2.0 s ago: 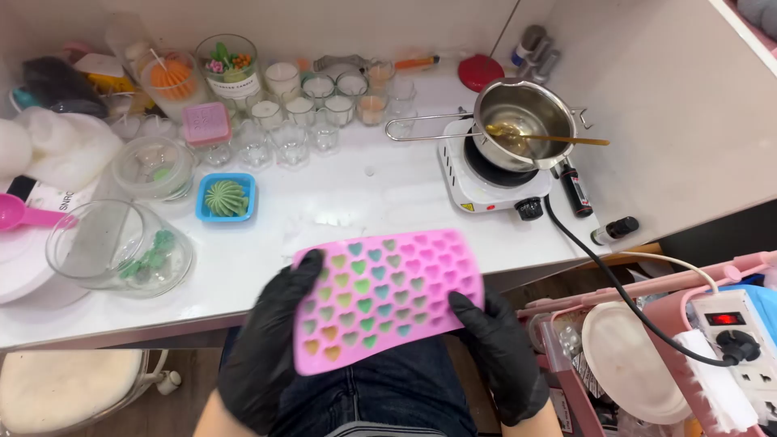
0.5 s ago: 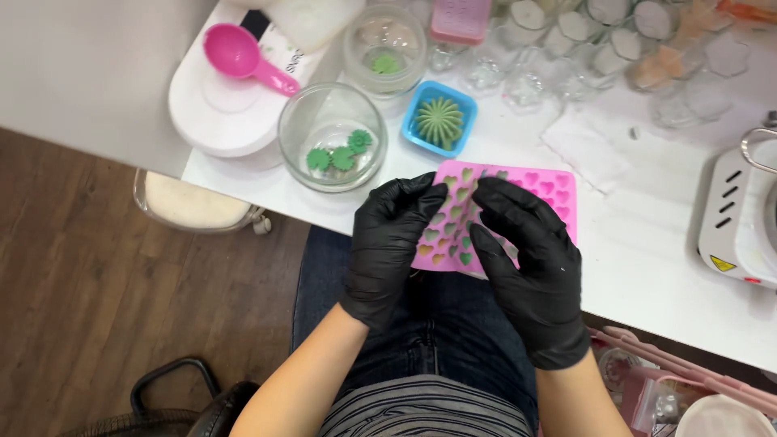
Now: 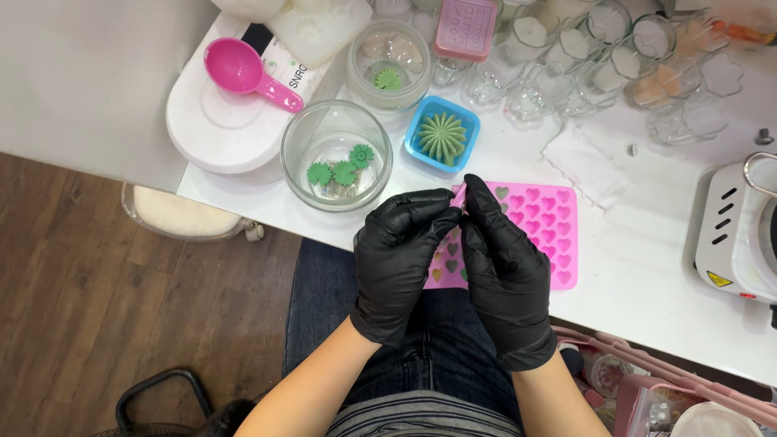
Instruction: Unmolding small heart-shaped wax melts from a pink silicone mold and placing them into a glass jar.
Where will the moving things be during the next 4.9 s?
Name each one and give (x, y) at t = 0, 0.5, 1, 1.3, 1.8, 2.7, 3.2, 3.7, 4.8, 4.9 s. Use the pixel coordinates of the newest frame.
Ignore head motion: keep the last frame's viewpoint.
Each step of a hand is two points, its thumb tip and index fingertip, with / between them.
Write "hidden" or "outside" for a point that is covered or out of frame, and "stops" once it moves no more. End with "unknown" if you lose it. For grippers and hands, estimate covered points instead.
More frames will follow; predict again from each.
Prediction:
light green wax heart: hidden hidden hidden (464, 216) (486, 205) (522, 145) (545, 107) stops
light green wax heart: hidden hidden hidden hidden hidden hidden (459, 222) (471, 229) (582, 112) (574, 93)
amber wax heart: hidden hidden hidden hidden hidden (430, 278) hidden hidden (444, 275) (448, 275)
left hand: (447, 223)/(444, 199) (453, 222)/(454, 204) (435, 224)/(432, 209) (444, 226)/(442, 211) (439, 224)/(435, 211) (432, 242)/(423, 234) (446, 239)/(446, 226) (455, 240)/(452, 222) (443, 247)/(433, 222) (437, 253)/(432, 223)
right hand: (467, 231)/(477, 188) (467, 232)/(485, 186) (462, 231)/(479, 186) (458, 233)/(481, 186) (474, 209)/(477, 181) (560, 97)/(584, 50) (456, 264)/(478, 200) (464, 248)/(485, 199) (558, 120)/(597, 69) (570, 114)/(605, 57)

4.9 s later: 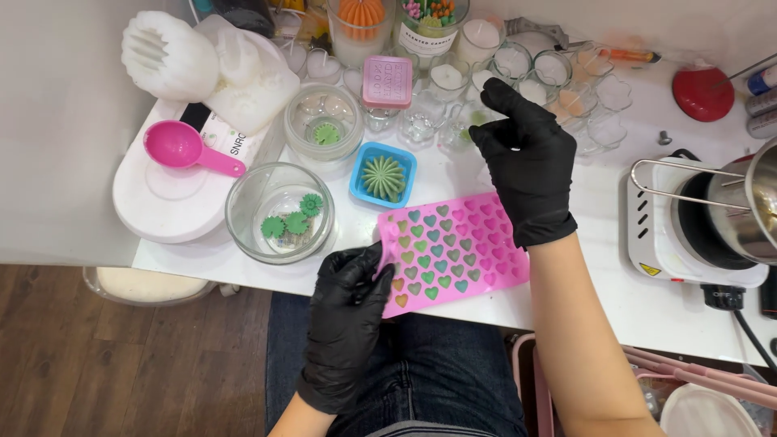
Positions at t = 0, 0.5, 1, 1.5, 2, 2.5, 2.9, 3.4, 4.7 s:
pink silicone heart mold: (454, 252) (447, 245) (448, 244) (450, 241) (432, 251) (440, 246) (442, 242) (444, 247) (418, 250)
gray-green wax heart: hidden (397, 258) (405, 259) (409, 251) (439, 213) (401, 120) stops
amber wax heart: (401, 300) hidden hidden hidden (395, 297) (398, 295) (391, 283) hidden (398, 300)
left hand: (388, 280)/(378, 253) (381, 265)/(380, 246) (390, 266)/(392, 253) (386, 270)/(380, 251) (385, 272)/(380, 247) (381, 284)/(369, 256) (385, 275)/(377, 266) (389, 278)/(391, 270) (379, 304)/(366, 295)
right hand: (479, 136)/(494, 87) (408, 279)/(415, 236) (402, 274)/(414, 234) (403, 269)/(410, 234) (424, 225)/(428, 189) (476, 134)/(474, 98) (405, 291)/(406, 242) (400, 295)/(410, 244) (434, 236)/(433, 206)

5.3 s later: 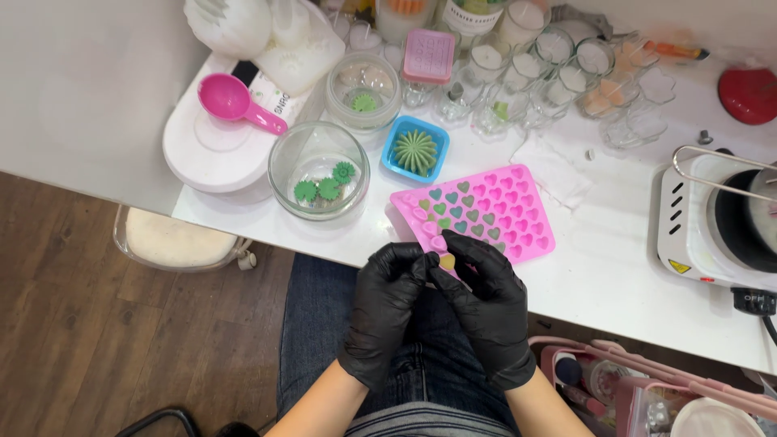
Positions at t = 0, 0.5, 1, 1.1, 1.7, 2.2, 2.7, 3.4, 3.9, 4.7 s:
pink silicone heart mold: (476, 221) (480, 223) (469, 227) (469, 227) (474, 219) (465, 219) (464, 224) (470, 202) stops
yellow wax heart: (447, 261) (457, 264) (572, 111) (570, 99) (542, 108) (542, 108) (542, 108) hidden hidden hidden
amber wax heart: hidden hidden hidden hidden (437, 258) (457, 258) (542, 149) hidden hidden hidden
amber wax heart: hidden hidden (428, 278) (426, 277) hidden hidden (438, 275) (448, 250) (456, 244) (489, 238)
left hand: (430, 265)/(434, 258) (430, 266)/(428, 261) (422, 271)/(405, 267) (419, 269)/(407, 261) (422, 265)/(412, 255) (422, 267)/(417, 257) (421, 266)/(415, 252) (443, 256)/(430, 237) (443, 255)/(432, 234) (437, 267)/(425, 235)
right hand: (437, 279)/(450, 241) (452, 277)/(459, 248) (557, 122)/(577, 98) (559, 109)/(577, 83) (438, 284)/(444, 237) (447, 267)/(448, 237) (527, 157)/(534, 141) (462, 270)/(470, 234) (454, 266)/(468, 229) (483, 251)/(486, 221)

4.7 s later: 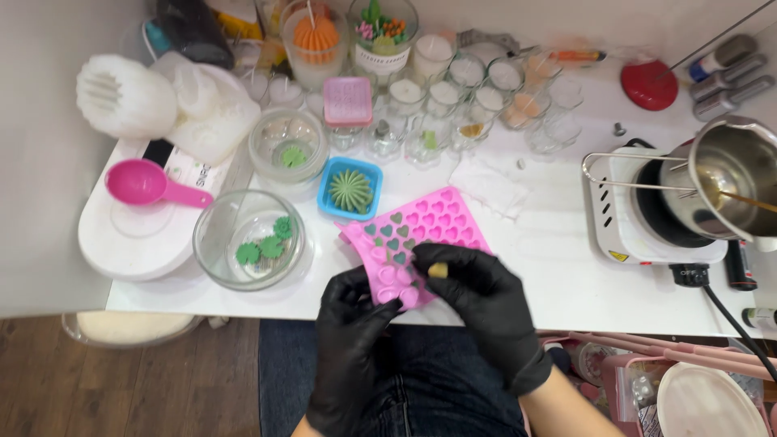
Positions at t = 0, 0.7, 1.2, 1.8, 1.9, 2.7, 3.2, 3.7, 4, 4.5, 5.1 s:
pink silicone heart mold: (413, 240) (401, 256) (416, 247) (406, 248) (404, 254) (391, 260) (410, 251) (414, 264) (404, 262) (417, 255) (404, 266)
gray-green wax heart: hidden (376, 281) (399, 271) (387, 257) (389, 246) hidden hidden hidden hidden hidden hidden
light green wax heart: hidden hidden hidden hidden hidden (361, 269) (395, 270) hidden hidden hidden hidden
light green wax heart: hidden hidden hidden hidden hidden hidden hidden hidden hidden (411, 264) (418, 224)
light green wax heart: hidden hidden hidden hidden hidden hidden hidden hidden hidden (400, 244) (389, 234)
left hand: (395, 308)/(378, 276) (362, 288)/(348, 293) (365, 289)/(367, 281) (363, 283)/(365, 276) (362, 284)/(360, 274) (361, 288)/(350, 286) (375, 292)/(372, 285) (376, 292)/(359, 267) (356, 284)/(353, 268) (380, 269)/(381, 265) (368, 263)/(374, 259)
right hand: (434, 284)/(432, 254) (418, 256)/(408, 226) (393, 290)/(394, 249) (389, 271)/(379, 248) (392, 260)/(383, 241) (402, 270)/(397, 238) (393, 282)/(390, 250) (436, 153)/(444, 115) (443, 210)/(443, 181) (400, 286)/(412, 237) (417, 235)/(412, 212)

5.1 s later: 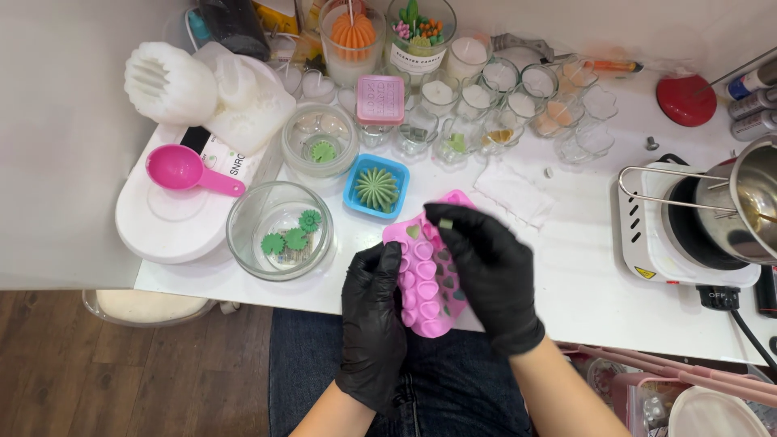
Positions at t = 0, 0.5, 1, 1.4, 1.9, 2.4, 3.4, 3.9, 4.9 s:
pink silicone heart mold: (427, 265) (430, 262) (455, 241) (443, 255) (443, 261) (432, 266) (447, 258) (428, 258) (435, 241)
light green wax heart: (414, 231) (425, 239) (439, 250) (437, 236) (467, 160) hidden hidden hidden hidden
light green wax heart: hidden hidden hidden hidden hidden hidden hidden (410, 257) (457, 228)
left hand: (392, 259)/(397, 255) (395, 259)/(397, 247) (399, 254)/(406, 253) (397, 258)/(401, 250) (380, 256)/(389, 245) (403, 266)/(393, 256) (419, 267)/(406, 249) (418, 271)/(393, 243) (414, 263)/(413, 237)
right hand: (444, 235)/(441, 211) (439, 234)/(445, 198) (424, 262)/(442, 217) (428, 246)/(425, 214) (454, 173)/(460, 147) (463, 212)/(463, 175) (466, 166)/(477, 133) (455, 256)/(453, 219) (453, 246)/(463, 211)

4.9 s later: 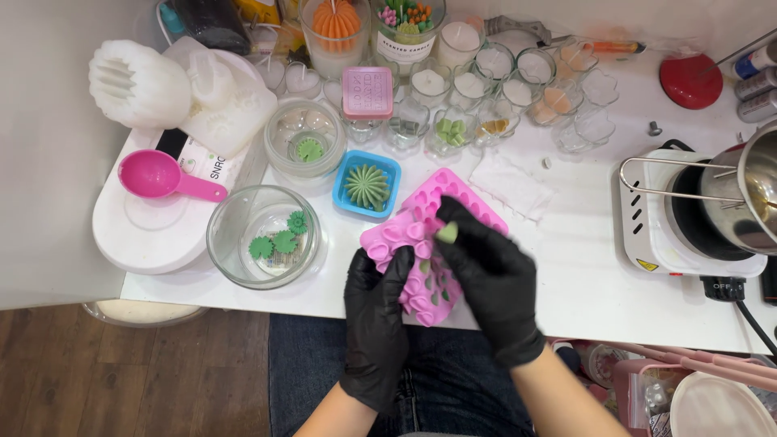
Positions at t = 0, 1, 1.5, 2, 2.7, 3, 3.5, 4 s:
pink silicone heart mold: (425, 246) (432, 248) (441, 241) (440, 246) (440, 258) (434, 253) stops
light green wax heart: hidden (429, 266) (436, 270) (427, 270) (481, 140) hidden hidden hidden
gray-green wax heart: hidden hidden hidden hidden hidden hidden (442, 278) (412, 274)
left hand: (403, 270)/(402, 242) (410, 262)/(417, 246) (408, 259)/(424, 254) (401, 251)/(417, 232) (413, 267)/(412, 244) (428, 293)/(400, 252) (426, 281)/(417, 246) (412, 276)/(415, 240)
right hand: (444, 251)/(453, 214) (427, 296)/(438, 247) (428, 281)/(441, 243) (426, 275)/(437, 255) (469, 152)/(481, 120) (464, 197)/(471, 161) (439, 299)/(450, 249) (430, 286)/(436, 252)

